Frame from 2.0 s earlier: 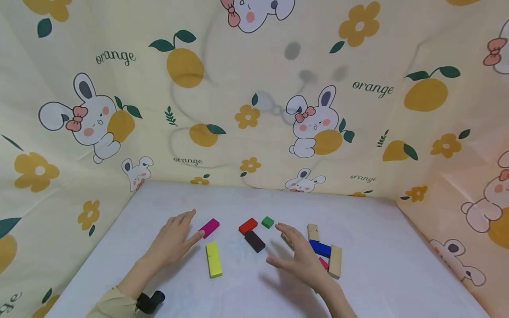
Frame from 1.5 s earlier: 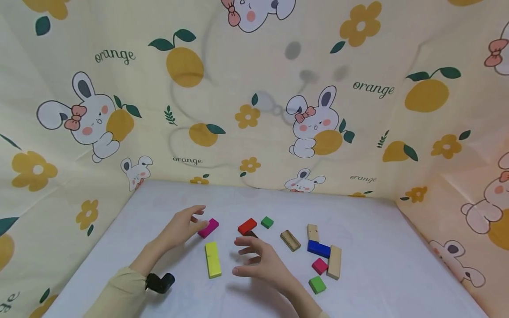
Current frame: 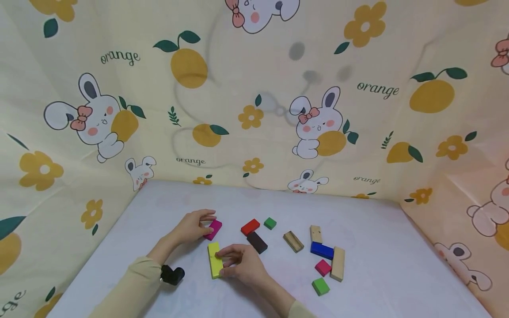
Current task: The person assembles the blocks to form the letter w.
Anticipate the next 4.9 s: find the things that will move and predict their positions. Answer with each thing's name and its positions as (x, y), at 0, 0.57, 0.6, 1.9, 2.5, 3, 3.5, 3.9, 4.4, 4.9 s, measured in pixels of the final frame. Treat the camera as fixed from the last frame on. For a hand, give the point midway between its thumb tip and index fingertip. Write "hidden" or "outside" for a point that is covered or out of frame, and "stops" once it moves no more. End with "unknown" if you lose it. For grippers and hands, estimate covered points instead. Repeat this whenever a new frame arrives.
left hand: (219, 221) (216, 223) (215, 223) (215, 233) stops
right hand: (224, 262) (223, 265) (223, 266) (228, 265) (230, 265) (230, 265) (230, 264) (230, 264) (253, 254) (327, 262)

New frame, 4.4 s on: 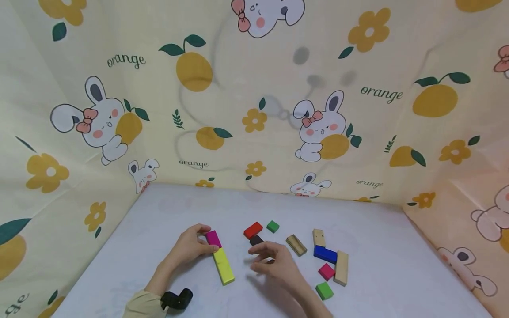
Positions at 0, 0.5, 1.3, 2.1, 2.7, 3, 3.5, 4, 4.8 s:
light green square block: (324, 291) (324, 291) (324, 290) (322, 290) (317, 285) (306, 275) (260, 270) (251, 275) (239, 286)
right hand: (257, 257) (331, 265) (331, 281) (331, 284) (325, 281) (314, 274) (269, 267) (260, 272) (246, 283)

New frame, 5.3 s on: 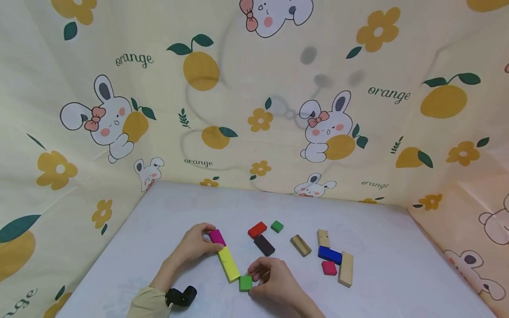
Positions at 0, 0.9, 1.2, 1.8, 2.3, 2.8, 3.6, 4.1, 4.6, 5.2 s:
dark brown block: (264, 245) (264, 245) (264, 245) (264, 245) (264, 245) (264, 245) (263, 246) (263, 249) (264, 257) (263, 264)
left hand: (224, 238) (224, 238) (225, 238) (226, 238) (232, 249) stops
right hand: (252, 281) (252, 280) (252, 281) (252, 281) (271, 257) (275, 239) (270, 244) (269, 246) (272, 255) (272, 260)

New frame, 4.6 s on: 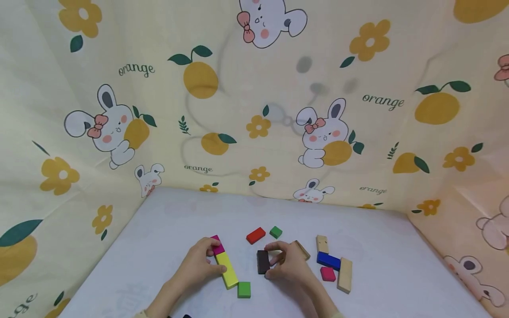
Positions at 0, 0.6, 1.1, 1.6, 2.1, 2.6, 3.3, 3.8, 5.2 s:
dark brown block: (262, 261) (261, 268) (257, 270) stops
right hand: (270, 260) (270, 265) (266, 266) (264, 268) (263, 268) (264, 268) (263, 268) (270, 250) (258, 232)

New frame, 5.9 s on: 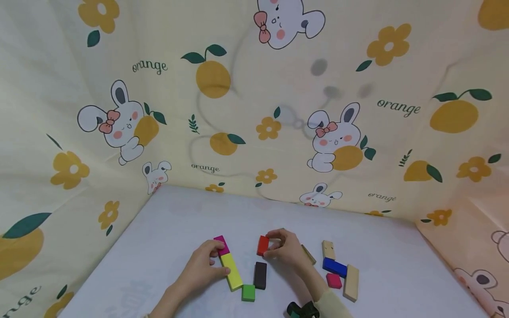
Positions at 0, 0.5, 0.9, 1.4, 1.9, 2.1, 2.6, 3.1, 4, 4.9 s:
right hand: (270, 243) (271, 243) (271, 245) (270, 247) (271, 247) (270, 247) (270, 245) (293, 224) (289, 230) (289, 232)

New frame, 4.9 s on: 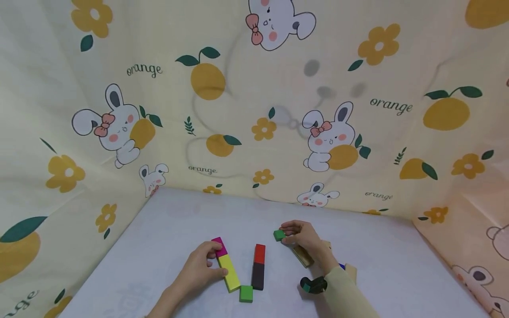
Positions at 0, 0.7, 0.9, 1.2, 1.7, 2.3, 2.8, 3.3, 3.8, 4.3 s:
green square block: (279, 235) (279, 235) (279, 235) (276, 238) (270, 241) stops
right hand: (286, 232) (286, 232) (286, 232) (283, 237) (277, 239) (277, 240) (277, 240) (277, 241) (281, 237) (302, 246)

